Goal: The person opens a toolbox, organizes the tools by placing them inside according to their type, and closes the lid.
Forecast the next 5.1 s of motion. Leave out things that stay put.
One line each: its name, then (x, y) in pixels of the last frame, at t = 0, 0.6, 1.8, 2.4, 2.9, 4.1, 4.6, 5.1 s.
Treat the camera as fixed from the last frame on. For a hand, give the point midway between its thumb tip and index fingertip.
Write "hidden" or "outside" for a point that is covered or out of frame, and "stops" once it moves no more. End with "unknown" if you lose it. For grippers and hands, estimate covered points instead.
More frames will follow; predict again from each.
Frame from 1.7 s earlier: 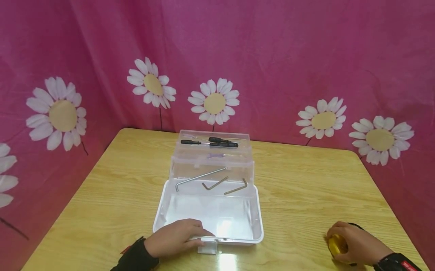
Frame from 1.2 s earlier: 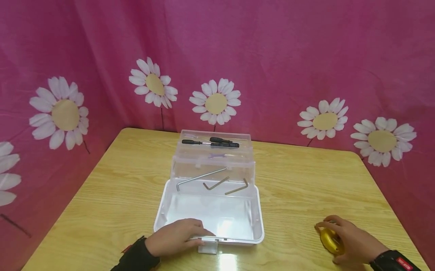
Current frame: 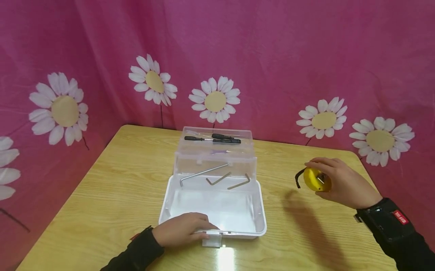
yellow tape measure: (317, 179) (296, 138) (240, 161) (219, 199) (217, 210) (208, 217) stops
left hand: (217, 230) (219, 227) (196, 185) stops
right hand: (310, 179) (290, 144) (236, 167) (216, 200) (216, 210) (209, 214) stops

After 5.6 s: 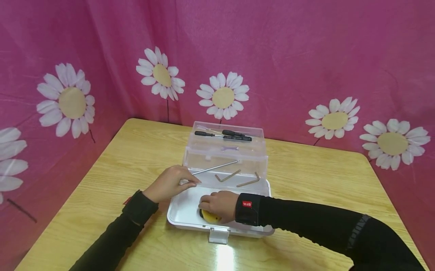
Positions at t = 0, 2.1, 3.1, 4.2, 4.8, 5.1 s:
yellow tape measure: (211, 215) (227, 185) stops
white plastic toolbox with clear lid: (223, 185) (223, 185) (227, 180) (238, 166) stops
right hand: (211, 212) (262, 149) (271, 136) (288, 126) (287, 132) (286, 140)

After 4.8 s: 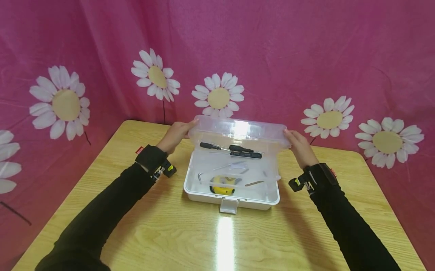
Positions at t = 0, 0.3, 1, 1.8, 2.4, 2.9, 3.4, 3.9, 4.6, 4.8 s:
left hand: (202, 125) (203, 133) (206, 145) (205, 159) (207, 158) (229, 170) (229, 169) unknown
right hand: (282, 132) (280, 140) (277, 152) (274, 165) (275, 165) (243, 197) (233, 204) (235, 195) (237, 181) (238, 179)

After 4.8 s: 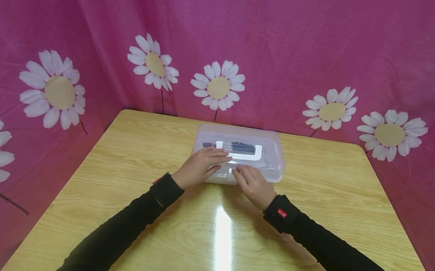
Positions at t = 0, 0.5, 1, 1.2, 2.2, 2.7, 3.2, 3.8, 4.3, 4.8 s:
white plastic toolbox with clear lid: (239, 156) (238, 156) (239, 156) (238, 156) (239, 156) (238, 156) (238, 158) (237, 157) (238, 157) (254, 157)
right hand: (237, 171) (238, 173) (238, 176) (237, 177) (237, 175) (238, 180) (270, 158) (263, 164) (255, 163) (270, 164)

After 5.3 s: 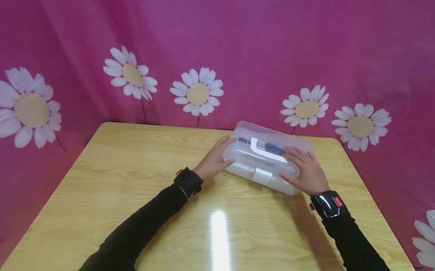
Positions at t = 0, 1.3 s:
white plastic toolbox with clear lid: (267, 158) (331, 156)
left hand: (237, 149) (219, 162)
right hand: (281, 164) (324, 156)

